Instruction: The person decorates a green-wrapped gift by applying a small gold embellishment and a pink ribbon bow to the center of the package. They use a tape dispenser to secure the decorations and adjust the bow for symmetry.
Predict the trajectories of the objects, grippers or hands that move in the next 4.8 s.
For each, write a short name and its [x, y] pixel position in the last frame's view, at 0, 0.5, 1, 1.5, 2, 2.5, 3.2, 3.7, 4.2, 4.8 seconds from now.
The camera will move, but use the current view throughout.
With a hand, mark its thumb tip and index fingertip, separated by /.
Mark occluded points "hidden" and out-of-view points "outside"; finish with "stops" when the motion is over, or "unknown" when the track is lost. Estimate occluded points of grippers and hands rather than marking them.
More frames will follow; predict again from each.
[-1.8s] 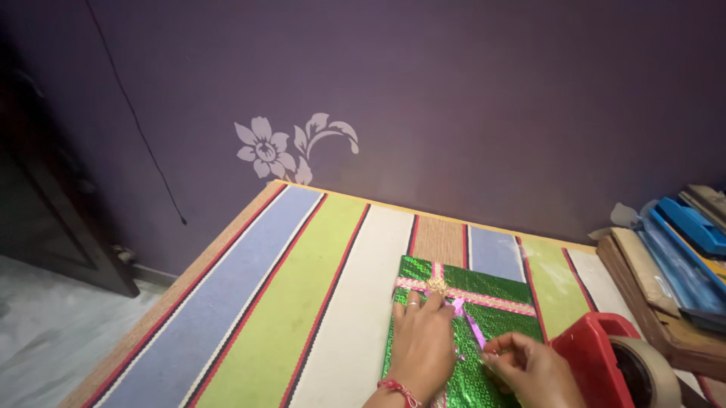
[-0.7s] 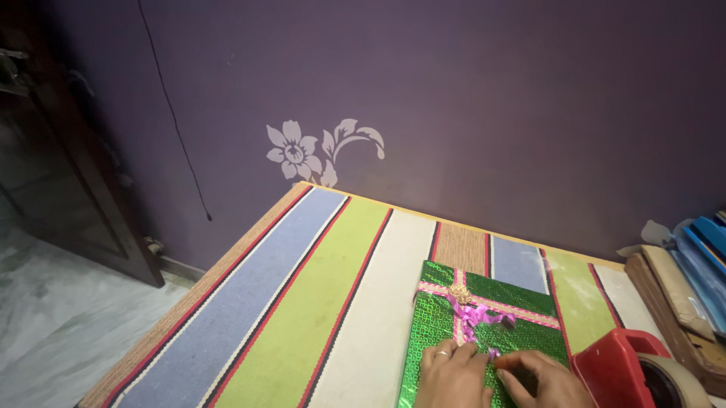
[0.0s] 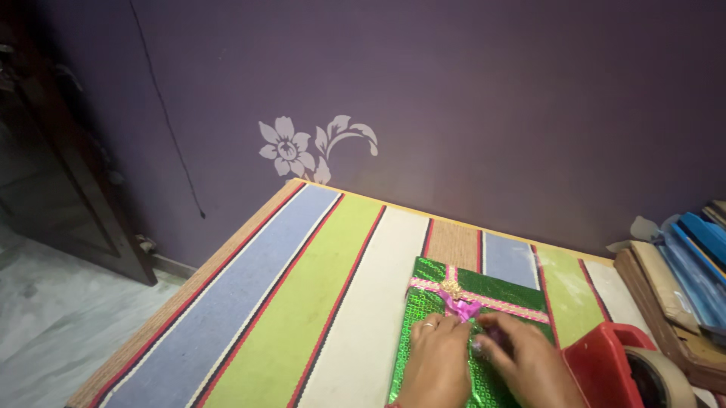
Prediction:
left hand: [455, 349]/[466, 322] [461, 358]/[455, 307] [455, 330]/[460, 313] [439, 319]/[443, 312] [454, 325]/[454, 326] [460, 344]/[459, 336] [458, 365]/[461, 339] [444, 321]/[440, 306] [448, 318]/[441, 322] [468, 326]/[454, 346]
right hand: [480, 340]/[483, 319] [463, 342]/[470, 319] [480, 343]/[480, 329] [485, 342]/[487, 332] [484, 333]/[485, 324] [481, 341]/[468, 315] [474, 339]/[470, 308] [477, 342]/[475, 305] [473, 343]/[472, 312] [488, 340]/[483, 319]

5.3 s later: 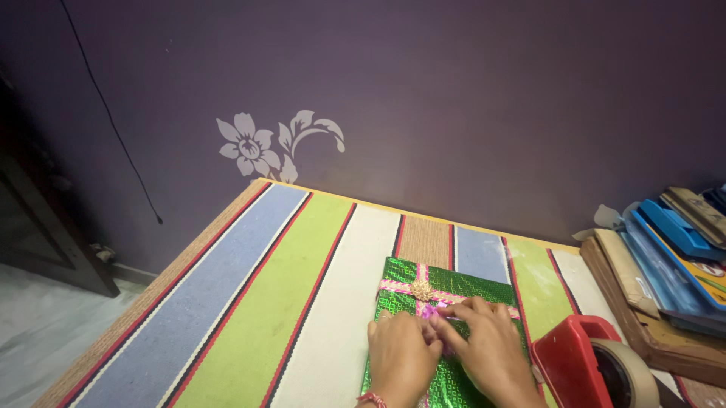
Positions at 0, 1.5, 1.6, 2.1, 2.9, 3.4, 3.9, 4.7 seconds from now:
green foil-wrapped gift: [446, 351] [446, 351] [446, 351] [446, 351] [446, 351] [446, 351] [447, 345] [460, 300]
pink ribbon bow: [432, 313] [443, 313] [446, 313] [443, 311] [443, 308] [441, 309] [433, 316] [443, 261]
left hand: [438, 341]/[431, 352] [428, 341]/[432, 311] [426, 344]/[432, 312] [428, 336]/[434, 309] [426, 339]/[434, 308] [425, 339]/[434, 317] [387, 325]/[388, 306] [388, 277]/[386, 244]
right hand: [439, 322]/[448, 311] [484, 330]/[484, 321] [493, 334]/[487, 317] [466, 341]/[452, 317] [469, 338]/[450, 308] [481, 337]/[479, 315] [501, 349]/[520, 343] [525, 302]/[526, 275]

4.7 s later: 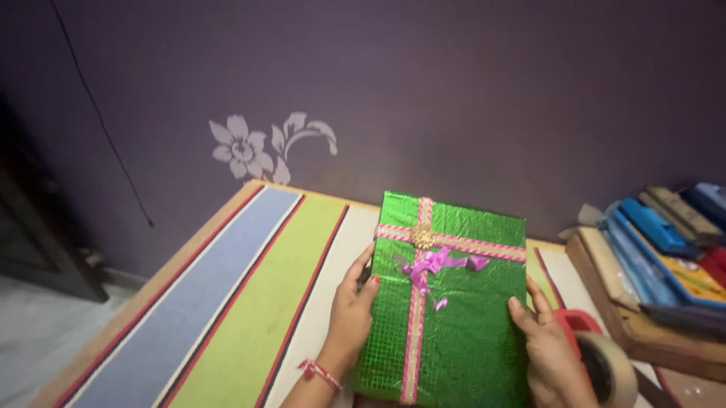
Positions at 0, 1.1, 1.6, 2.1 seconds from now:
left hand: [378, 279]/[376, 247] [373, 262]/[377, 294] [372, 261]/[379, 286] [372, 261]/[377, 292]
right hand: [514, 303]/[515, 276] [529, 301]/[509, 299] [529, 309]/[501, 312] [531, 307]/[503, 309]

